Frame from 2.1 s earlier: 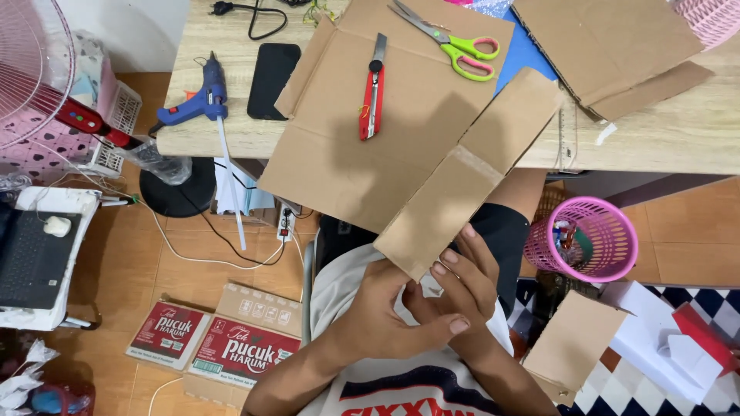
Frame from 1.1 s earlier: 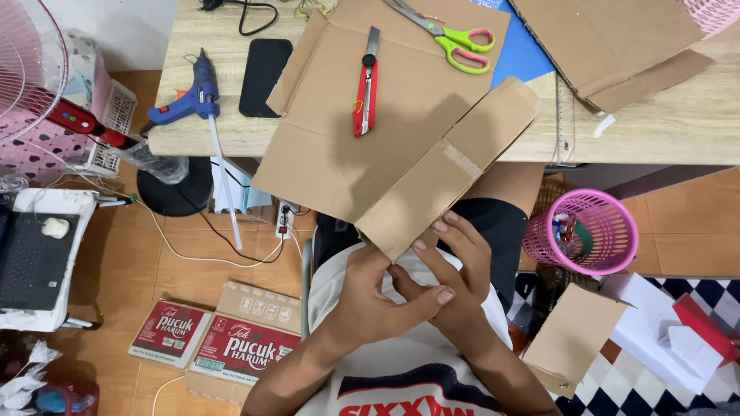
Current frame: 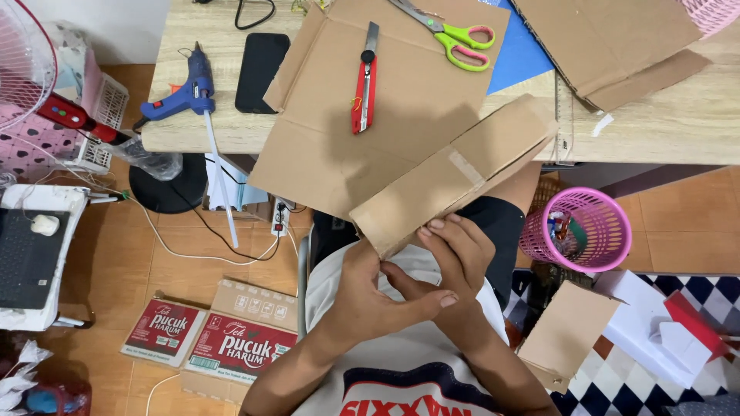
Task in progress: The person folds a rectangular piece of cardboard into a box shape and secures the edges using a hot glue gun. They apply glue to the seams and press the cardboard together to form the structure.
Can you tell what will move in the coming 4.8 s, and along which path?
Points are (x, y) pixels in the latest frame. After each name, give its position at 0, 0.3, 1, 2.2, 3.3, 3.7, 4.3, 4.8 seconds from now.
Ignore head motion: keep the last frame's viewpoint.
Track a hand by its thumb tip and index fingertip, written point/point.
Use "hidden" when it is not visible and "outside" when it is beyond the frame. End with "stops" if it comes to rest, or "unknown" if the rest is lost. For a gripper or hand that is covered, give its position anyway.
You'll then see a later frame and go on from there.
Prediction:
folded brown cardboard box: (456, 174) (447, 186) (457, 199) (441, 194) (436, 188) (432, 180) (521, 200) (478, 216)
left hand: (453, 293)/(434, 223) (435, 298)/(410, 228) (437, 305)/(418, 235) (432, 333)/(424, 231) (440, 318)/(428, 219) (409, 268)/(403, 209) (405, 258)/(401, 244) (426, 244)/(418, 230)
right hand: (385, 254)/(423, 234) (416, 262)/(430, 240) (442, 289)/(435, 257) (449, 248)/(440, 243) (455, 250)/(451, 229) (495, 213)/(521, 180) (545, 202)/(543, 182) (490, 209)/(519, 175)

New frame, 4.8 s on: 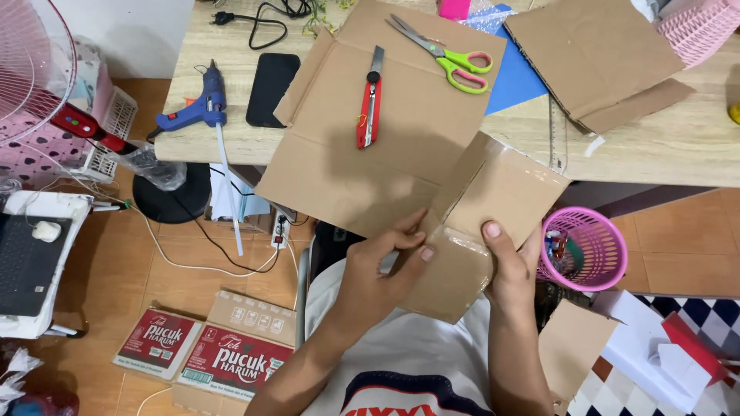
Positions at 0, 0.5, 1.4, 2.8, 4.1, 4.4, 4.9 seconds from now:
folded brown cardboard box: (481, 226) (491, 222) (510, 228) (459, 193) (502, 180) (508, 182) (518, 183)
blue hot glue gun: (203, 102) (203, 102) (203, 102) (205, 96) (355, 282) (360, 282) (365, 283)
left hand: (431, 251)/(424, 238) (441, 274)/(433, 233) (435, 273)/(430, 268) (197, 131)/(189, 86) (372, 306)/(353, 285) (378, 304)/(357, 284) (382, 300)/(356, 286)
right hand: (492, 220)/(521, 189) (513, 212)/(539, 189) (553, 225)/(534, 200) (506, 228)/(421, 186) (541, 232)/(451, 177) (541, 237)/(455, 177) (547, 250)/(463, 180)

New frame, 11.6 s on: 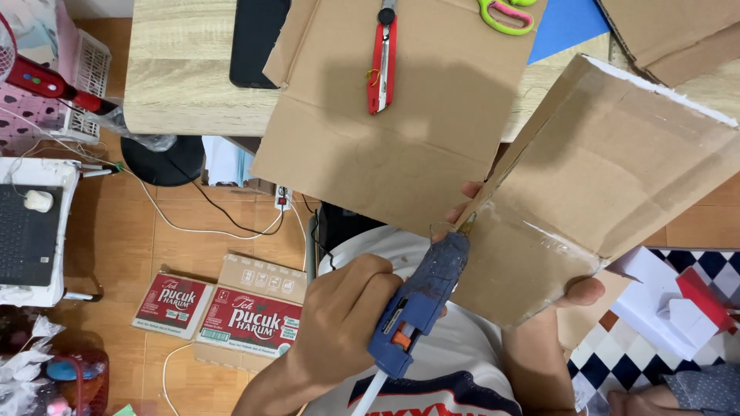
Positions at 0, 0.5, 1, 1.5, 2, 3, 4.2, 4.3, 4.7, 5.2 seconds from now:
folded brown cardboard box: (584, 191) (600, 185) (599, 185) (603, 171) (608, 177) (611, 178) (603, 173) (604, 176) (592, 176) (606, 197)
blue hot glue gun: (421, 300) (422, 308) (422, 315) (417, 333) (423, 331) (421, 329) (175, 69) (175, 65) (184, 72) (184, 72)
left hand: (439, 305)/(396, 293) (411, 299)/(385, 312) (424, 308)/(401, 299) (420, 331)/(398, 314) (440, 337)/(403, 310) (398, 304)/(384, 324) (178, 102)/(169, 76) (175, 97)/(176, 66) (269, 138)/(261, 83) (486, 305)/(483, 255)
right hand: (612, 278)/(503, 164) (617, 282)/(509, 167) (625, 284)/(504, 171) (631, 253)/(510, 160) (619, 239)/(521, 160) (612, 227)/(554, 169) (659, 230)/(547, 156) (657, 236)/(540, 156) (648, 239)/(535, 156) (593, 272)/(506, 207)

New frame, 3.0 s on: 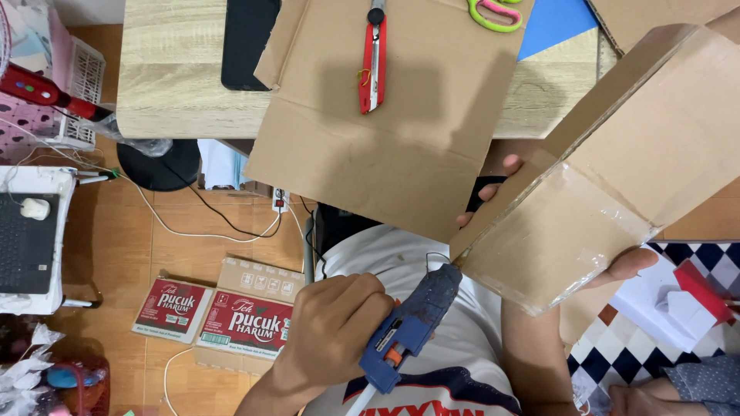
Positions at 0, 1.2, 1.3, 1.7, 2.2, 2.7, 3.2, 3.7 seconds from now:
folded brown cardboard box: (601, 171) (592, 166) (593, 168) (580, 169) (595, 189) (558, 191) (507, 196) (493, 200)
blue hot glue gun: (413, 324) (168, 73) (167, 68) (173, 74) stops
left hand: (393, 301)/(379, 321) (172, 106)/(162, 79) (168, 101)/(168, 70) (261, 139)/(252, 84) (479, 299)/(475, 249) (476, 305)/(460, 261) (475, 345)/(456, 291) (436, 292)/(432, 185)
right hand: (603, 220)/(545, 163) (648, 221)/(537, 150) (646, 226)/(530, 150) (637, 230)/(525, 150) (585, 264)/(498, 202) (557, 245)/(480, 200) (540, 221)/(471, 191) (531, 222)/(515, 173)

